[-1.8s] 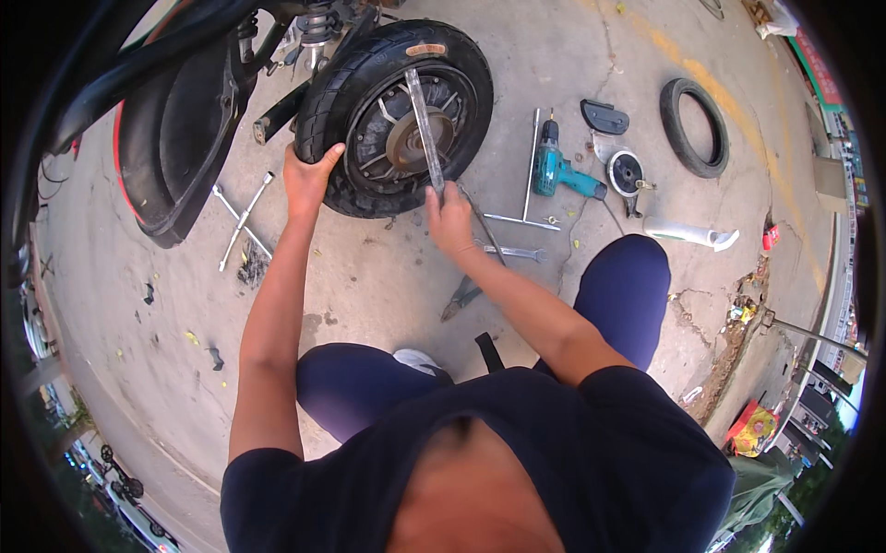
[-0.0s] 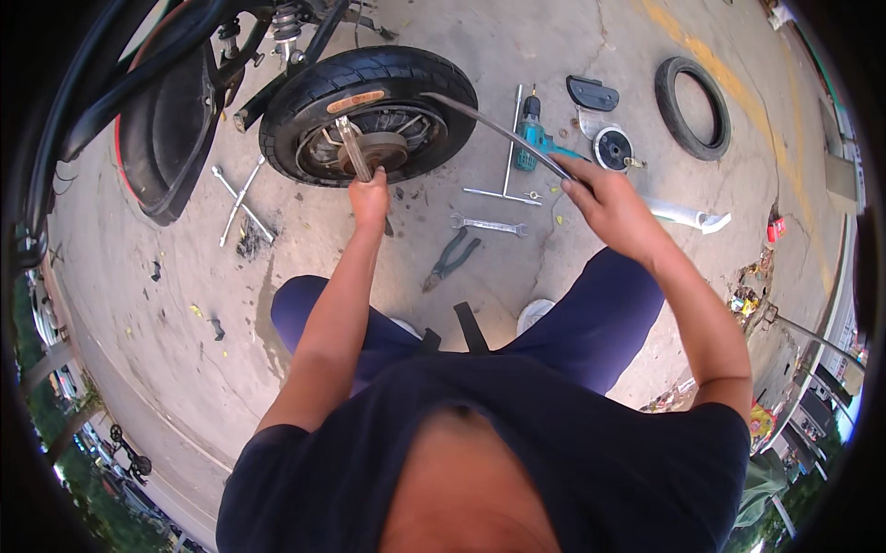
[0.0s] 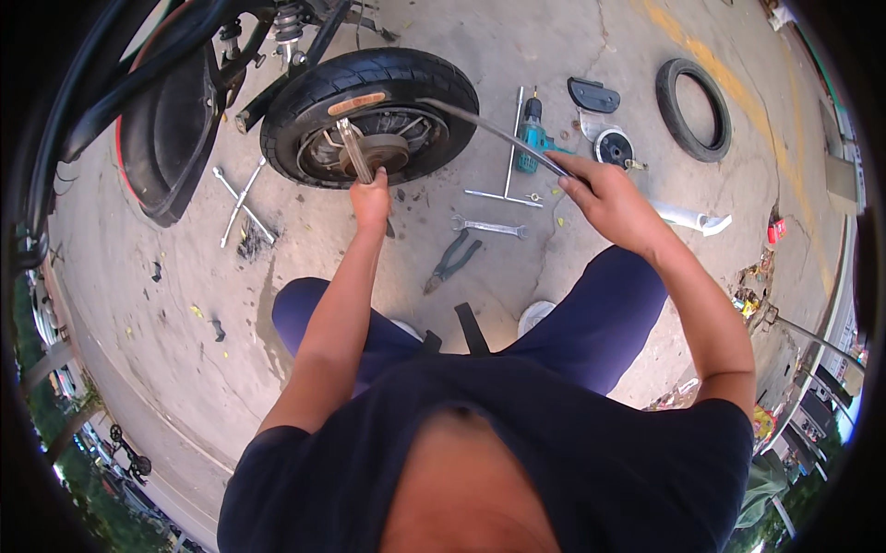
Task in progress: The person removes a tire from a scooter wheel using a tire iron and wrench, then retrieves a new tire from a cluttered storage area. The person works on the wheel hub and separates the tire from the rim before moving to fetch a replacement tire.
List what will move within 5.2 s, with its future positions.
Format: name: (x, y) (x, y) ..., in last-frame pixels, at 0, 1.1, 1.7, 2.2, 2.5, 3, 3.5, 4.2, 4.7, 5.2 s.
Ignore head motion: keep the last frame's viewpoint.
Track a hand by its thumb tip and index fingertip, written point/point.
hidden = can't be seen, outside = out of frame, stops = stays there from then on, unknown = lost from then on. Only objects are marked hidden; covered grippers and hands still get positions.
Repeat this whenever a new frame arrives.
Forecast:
short flat tire iron: (364, 171) (366, 175) (365, 177) (360, 179) (356, 182) (359, 178) (354, 180) (358, 181) (342, 191) (342, 193)
long steel tire lever: (507, 137) (477, 117) (442, 158) (431, 177) (424, 179) (429, 175) (405, 175) (427, 155) (435, 143) (499, 131)
left hand: (383, 168)/(385, 184) (389, 170)/(389, 187) (388, 172)/(387, 187) (381, 172)/(380, 185) (378, 171)/(377, 187) (378, 169)/(379, 184) (376, 171)/(375, 188) (382, 173)/(375, 188) (368, 176)/(365, 193) (370, 176)/(366, 187)
right hand: (566, 187)/(555, 163) (527, 143)/(516, 126) (479, 217)/(479, 192) (451, 242)/(456, 211) (441, 244)/(449, 212) (434, 235)/(445, 206) (395, 213)/(395, 217) (437, 186)/(437, 182) (484, 131)/(490, 128) (557, 171)/(540, 147)

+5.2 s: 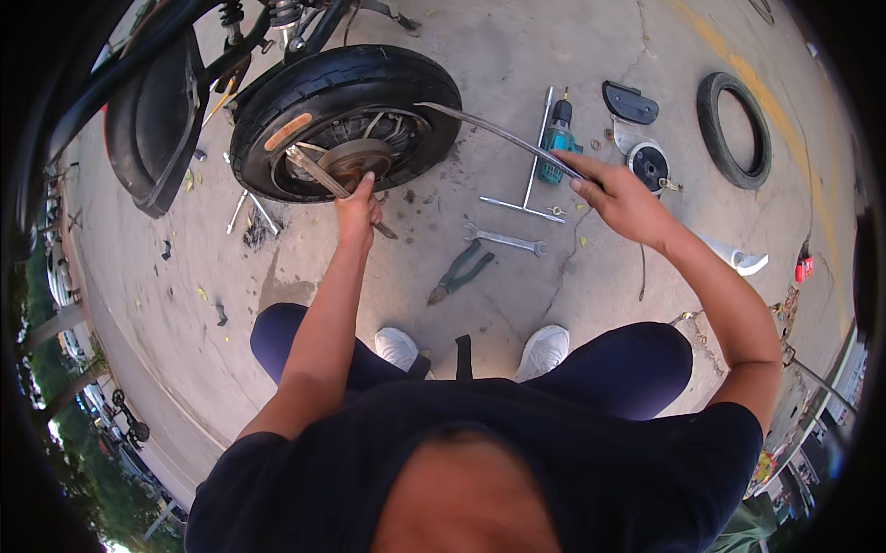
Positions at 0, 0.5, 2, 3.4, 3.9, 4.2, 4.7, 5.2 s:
short flat tire iron: (341, 191) (339, 198) (334, 207) (330, 204) (328, 203) (326, 203) (325, 201) (313, 202)
long steel tire lever: (509, 135) (514, 127) (483, 114) (416, 209) (410, 200) (400, 192) (381, 173) (465, 167)
left hand: (371, 175)/(367, 187) (373, 184)/(369, 192) (367, 196)/(368, 195) (361, 193)/(365, 193) (361, 193)/(364, 193) (360, 195)/(363, 195) (356, 186)/(363, 192) (332, 187)/(339, 206)
right hand: (574, 188)/(557, 158) (585, 159)/(565, 136) (548, 130)/(529, 113) (420, 270)/(430, 245) (409, 252)/(411, 247) (397, 246)/(401, 245) (370, 203)/(372, 198) (498, 202)/(505, 197)

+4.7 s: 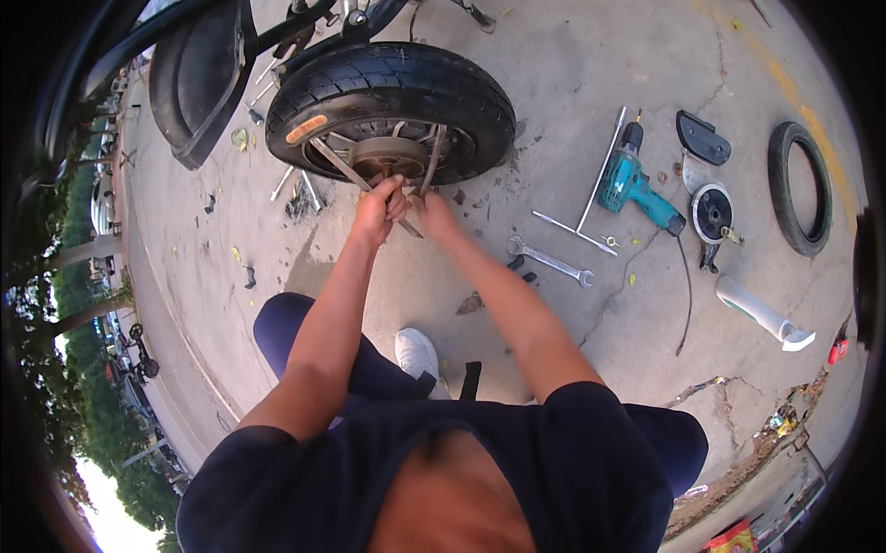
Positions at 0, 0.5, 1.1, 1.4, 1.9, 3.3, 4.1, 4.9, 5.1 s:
scooter wheel with black tire: (390, 116) (390, 116) (390, 116) (390, 116) (396, 134) (419, 118) (403, 115) (398, 115) (394, 115)
short flat tire iron: (365, 187) (351, 187) (307, 178) (343, 203) (298, 224) (619, 264) stops
long steel tire lever: (431, 169) (518, 176) (562, 251) (578, 79) hidden (561, 97) (523, 46) (503, 44) (504, 45)
left hand: (398, 176)/(405, 183) (374, 174)/(379, 194) (334, 185)/(322, 197) (343, 203)/(368, 220) (306, 224)/(300, 222) (326, 172)/(298, 137) (298, 145)/(306, 101) (293, 141)/(299, 109) (290, 144)/(287, 114)
right hand: (414, 198)/(418, 193) (547, 219)/(555, 215) (618, 230)/(619, 219) (543, 148)/(543, 143) (466, 58)/(470, 75) (543, 97)/(524, 92) (501, 41)/(491, 54) (489, 42)/(473, 55) (485, 43)/(474, 56)

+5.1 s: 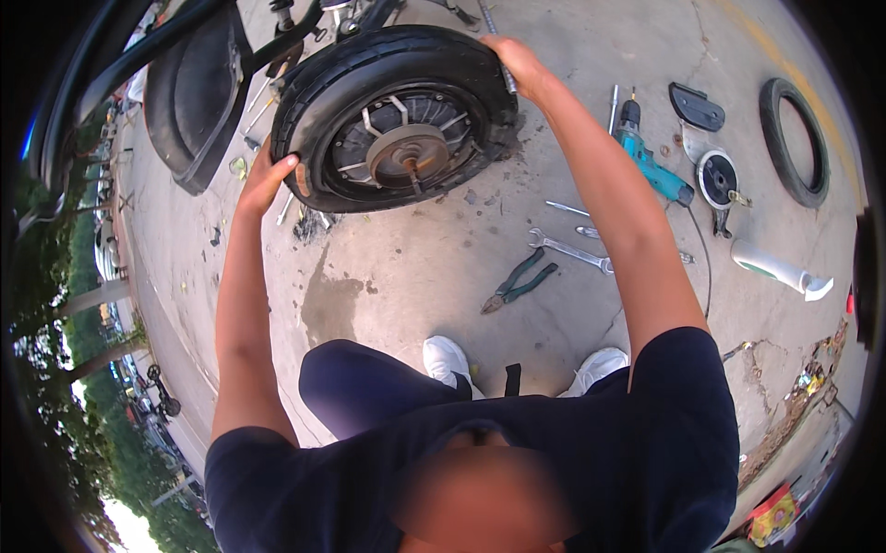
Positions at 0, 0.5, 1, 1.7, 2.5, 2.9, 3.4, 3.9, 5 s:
scooter wheel with black tire: (395, 120) (404, 125) (401, 125) (405, 128) (407, 133) (413, 136) (410, 135) (413, 138) (430, 119)
long steel tire lever: (497, 39) (642, 124) (565, 123) (548, 63) (460, 172) (489, 161) (550, 157) (507, 182) (474, 266)
left hand: (295, 158)/(287, 129) (386, 95)/(349, 26) (384, 93)/(357, 36) (383, 94)/(361, 35) (395, 93)/(362, 40) (395, 97)/(366, 39) (387, 96)/(360, 38) (392, 94)/(363, 39) (356, 223)/(333, 201)
right hand: (478, 38)/(469, 52) (648, 145)/(644, 132) (625, 159)/(608, 137) (607, 60)/(578, 54) (448, 227)/(451, 225) (498, 206)/(506, 206) (591, 183)/(584, 186) (507, 204)/(501, 228) (456, 287)/(456, 290)

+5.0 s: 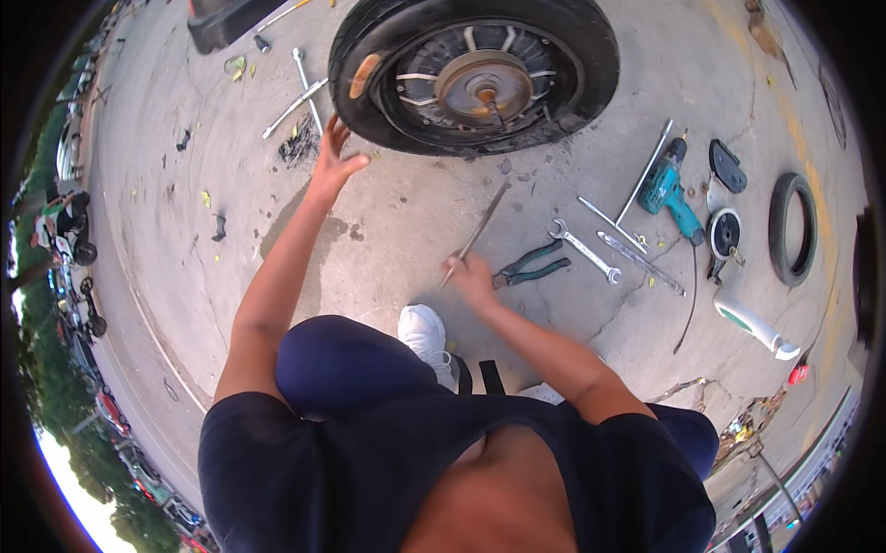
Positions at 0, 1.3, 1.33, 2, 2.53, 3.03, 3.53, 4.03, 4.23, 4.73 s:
scooter wheel with black tire: (473, 72) (493, 82) (494, 82) (489, 81) (483, 96) (473, 100) (459, 104) (444, 107) (456, 104) (477, 91)
long steel tire lever: (476, 235) (414, 202) (416, 204) (493, 160) (490, 167) (502, 221) (505, 215) (498, 206) (526, 198) (557, 111)
left hand: (369, 153)/(344, 122) (425, 100)/(398, 84) (425, 99)/(398, 84) (414, 117)/(386, 75) (421, 149)/(379, 105) (429, 142)/(386, 105) (424, 144)/(384, 109) (418, 144)/(388, 110) (412, 144)/(379, 110) (386, 49)/(379, 25)
right hand: (452, 253)/(450, 256) (423, 215)/(409, 251) (422, 213)/(408, 250) (535, 178)/(529, 160) (525, 202)/(533, 204) (505, 237)/(494, 267) (506, 226)/(501, 259) (499, 222)/(493, 246) (539, 222)/(542, 243) (599, 95)/(609, 88)

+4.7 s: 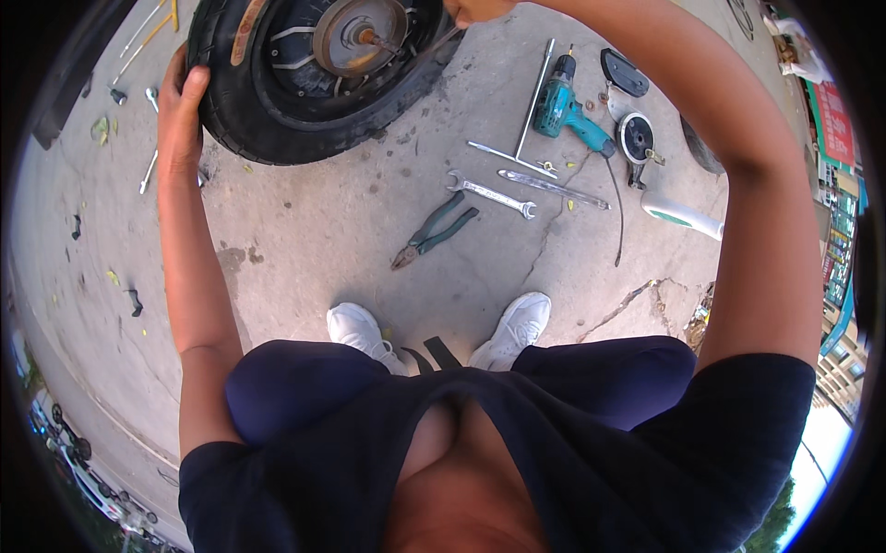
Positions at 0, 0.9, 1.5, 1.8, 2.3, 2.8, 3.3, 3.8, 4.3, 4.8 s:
scooter wheel with black tire: (325, 69) (363, 46) (356, 44) (346, 51) (343, 62) (342, 53) (349, 52) (355, 35) (420, 20) (474, 32)
long steel tire lever: (415, 62) (483, 181) (483, 181) (483, 181) (483, 181) (483, 181) (484, 175) (495, 156) (459, 167) (543, 210)
left hand: (216, 61)/(212, 37) outside/(272, 2) outside/(262, 2) (265, 5)/(249, 12) (263, 9)/(250, 15) (238, 1)/(239, 4) outside outside (372, 8)/outside (439, 98)/(415, 14)
right hand: (463, 34)/(473, 25) (465, 147)/(469, 144) (416, 56)/(411, 58) (410, 50)/(411, 50) (404, 49)/(403, 56) (447, 99)/(452, 106) (498, 174)/(493, 167) (513, 188)/(499, 178) (461, 214)/(453, 202) (544, 263)/(529, 273)

